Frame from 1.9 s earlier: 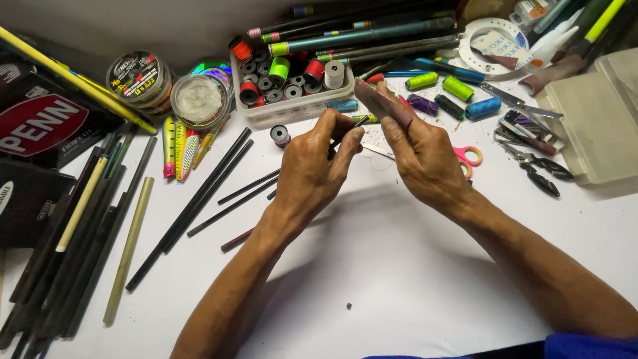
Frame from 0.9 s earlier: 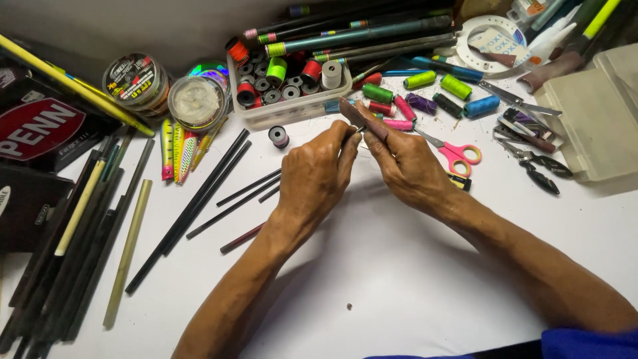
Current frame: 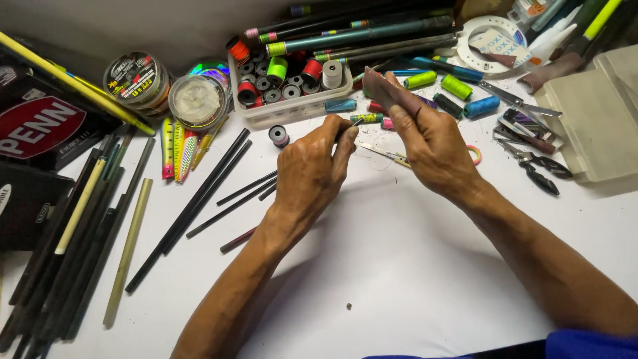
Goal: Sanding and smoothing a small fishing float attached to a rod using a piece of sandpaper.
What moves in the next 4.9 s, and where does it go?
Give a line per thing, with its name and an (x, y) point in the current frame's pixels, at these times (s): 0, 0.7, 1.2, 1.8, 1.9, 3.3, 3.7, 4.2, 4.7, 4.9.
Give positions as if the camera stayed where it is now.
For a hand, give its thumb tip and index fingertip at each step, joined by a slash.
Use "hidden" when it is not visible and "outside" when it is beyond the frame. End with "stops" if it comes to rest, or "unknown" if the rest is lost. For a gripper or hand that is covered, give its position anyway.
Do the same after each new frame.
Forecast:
brown sandpaper piece: (386, 92) (367, 118) (364, 119) (384, 102) (369, 117) stops
left hand: (354, 128)/(349, 132) (357, 133)/(347, 138) (365, 139)/(349, 146) (350, 128)/(342, 134) (352, 128)/(345, 134) (359, 133)/(352, 143) (358, 129)/(350, 139) (354, 130)/(350, 135) (351, 129)/(344, 138) (351, 125)/(345, 136)
right hand: (389, 108)/(373, 72) (371, 137)/(355, 100) (370, 137)/(354, 102) (385, 123)/(373, 83) (373, 135)/(353, 98) (371, 133)/(357, 97) (372, 136)/(361, 96) (375, 135)/(356, 99) (369, 139)/(353, 101) (373, 137)/(356, 99)

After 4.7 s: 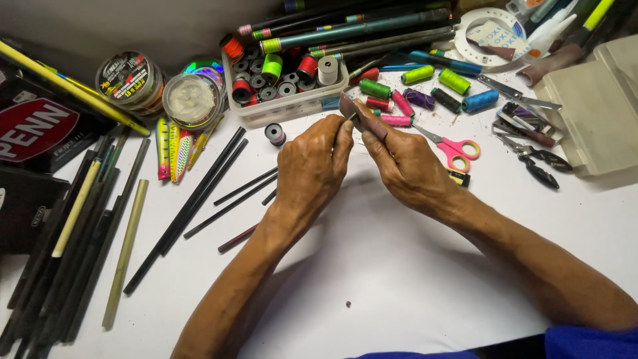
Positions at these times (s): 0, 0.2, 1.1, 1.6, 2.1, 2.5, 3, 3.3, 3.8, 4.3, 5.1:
brown sandpaper piece: (362, 117) (364, 115) (360, 114) (375, 104) (362, 119) (361, 119) (361, 116) (359, 112) (384, 100) (377, 111) (375, 108)
thin black rod with float tip: (352, 118) (349, 116) (358, 124) (334, 123) (351, 120) (349, 121) (354, 121) (358, 124) (353, 119) (372, 130) (370, 131)
left hand: (347, 126)/(340, 136) (347, 123)/(341, 133) (356, 131)/(344, 141) (342, 123)/(336, 130) (347, 126)/(333, 139) (347, 125)/(334, 134) (350, 126)/(340, 140) (356, 129)/(340, 142) (352, 123)/(350, 132) (364, 127)/(376, 149) (367, 126)/(377, 149)
right hand: (365, 137)/(349, 98) (369, 134)/(351, 95) (366, 131)/(347, 96) (378, 121)/(361, 87) (365, 138)/(346, 100) (365, 139)/(345, 102) (366, 138)/(350, 97) (367, 132)/(350, 93) (409, 97)/(384, 81) (396, 95)/(381, 111) (384, 98)/(381, 106)

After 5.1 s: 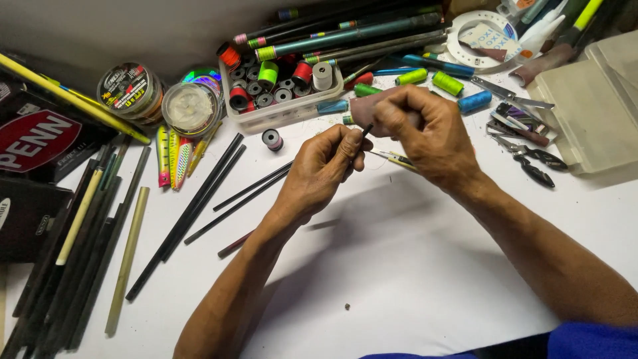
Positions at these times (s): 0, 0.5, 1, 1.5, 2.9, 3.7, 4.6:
brown sandpaper piece: (367, 112) (365, 114) (366, 118) (373, 142) (385, 95) (351, 107) (348, 105)
thin black rod with float tip: (363, 135) (364, 137) (340, 186) (335, 147) (354, 123) (351, 122) (346, 116)
left hand: (359, 130)/(370, 152) (359, 131)/(371, 148) (358, 128)/(375, 145) (282, 104)/(294, 97) (352, 132)/(366, 119) (347, 127)/(348, 123) (341, 123)/(342, 119)
right hand: (375, 102)/(372, 110) (373, 96)/(369, 118) (380, 97)/(369, 117) (376, 117)/(366, 144) (389, 103)/(382, 85) (358, 125)/(342, 94) (358, 124)/(341, 98)

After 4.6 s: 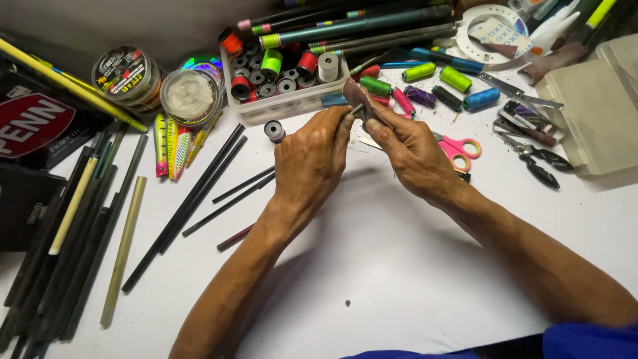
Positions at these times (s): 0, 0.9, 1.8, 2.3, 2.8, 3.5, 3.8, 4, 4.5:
brown sandpaper piece: (358, 100) (360, 103) (356, 104) (357, 104) (360, 102) (355, 106) (381, 85) (377, 89) (361, 100)
left hand: (350, 118)/(350, 114) (357, 121)/(353, 123) (352, 124)/(350, 127) (348, 118)/(345, 123) (347, 114)/(344, 120) (339, 116)/(340, 119) (350, 124)/(344, 126) (348, 122)/(343, 122) (353, 123)/(345, 132)
right hand: (368, 120)/(350, 92) (377, 122)/(359, 95) (369, 122)/(351, 92) (371, 121)/(353, 94) (373, 122)/(354, 94) (372, 126)/(353, 98) (391, 101)/(372, 65) (388, 107)/(368, 72) (371, 123)/(358, 88)

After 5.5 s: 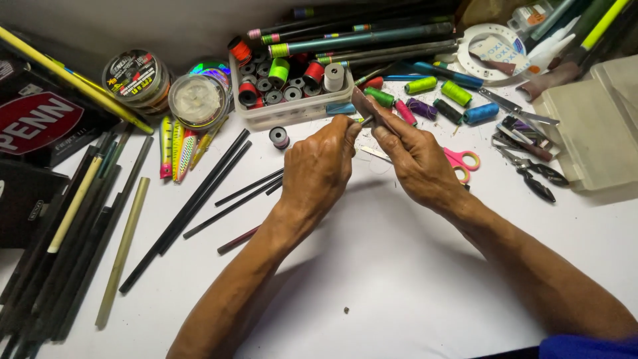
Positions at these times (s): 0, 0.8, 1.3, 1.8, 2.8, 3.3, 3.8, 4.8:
brown sandpaper piece: (365, 107) (368, 104) (392, 87) (369, 106) stops
thin black rod with float tip: (364, 122) (363, 117) (356, 117) (369, 122) (363, 123) (363, 129) (348, 113) (363, 126)
left hand: (358, 129)/(343, 142) (356, 122)/(351, 132) (358, 125)/(350, 126) (366, 131)/(360, 128) (359, 133)/(358, 123) (357, 140)/(358, 128) (346, 122)/(342, 117) (362, 133)/(357, 122)
right hand: (378, 131)/(367, 98) (382, 127)/(365, 93) (403, 109)/(385, 69) (382, 130)/(366, 94) (377, 128)/(359, 95) (376, 128)/(358, 99) (382, 125)/(362, 95) (379, 131)/(362, 97)

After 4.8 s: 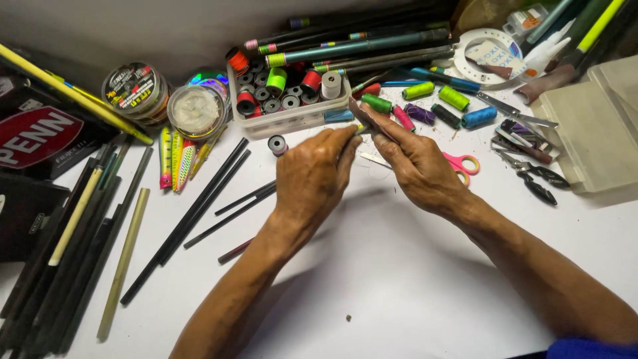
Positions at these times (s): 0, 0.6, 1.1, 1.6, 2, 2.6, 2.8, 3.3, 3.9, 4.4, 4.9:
brown sandpaper piece: (364, 118) (373, 109) (365, 116) (364, 114) (387, 95) (365, 115) (367, 114) (369, 115) (370, 114) (370, 115) (379, 106)
left hand: (360, 140)/(354, 129) (353, 132)/(348, 121) (355, 137)/(352, 126) (357, 139)/(353, 128) (355, 136)/(351, 126) (361, 142)/(359, 134) (369, 147)/(367, 137) (366, 145)/(366, 136) (351, 131)/(350, 123) (365, 142)/(366, 139) (351, 133)/(351, 127)
right hand: (376, 138)/(359, 104) (385, 132)/(365, 94) (379, 143)/(363, 107) (377, 139)/(363, 104) (396, 117)/(382, 77) (379, 141)/(365, 104) (380, 136)/(359, 100) (382, 140)/(361, 100) (384, 141)/(361, 101) (384, 137)/(360, 98) (397, 131)/(378, 89)

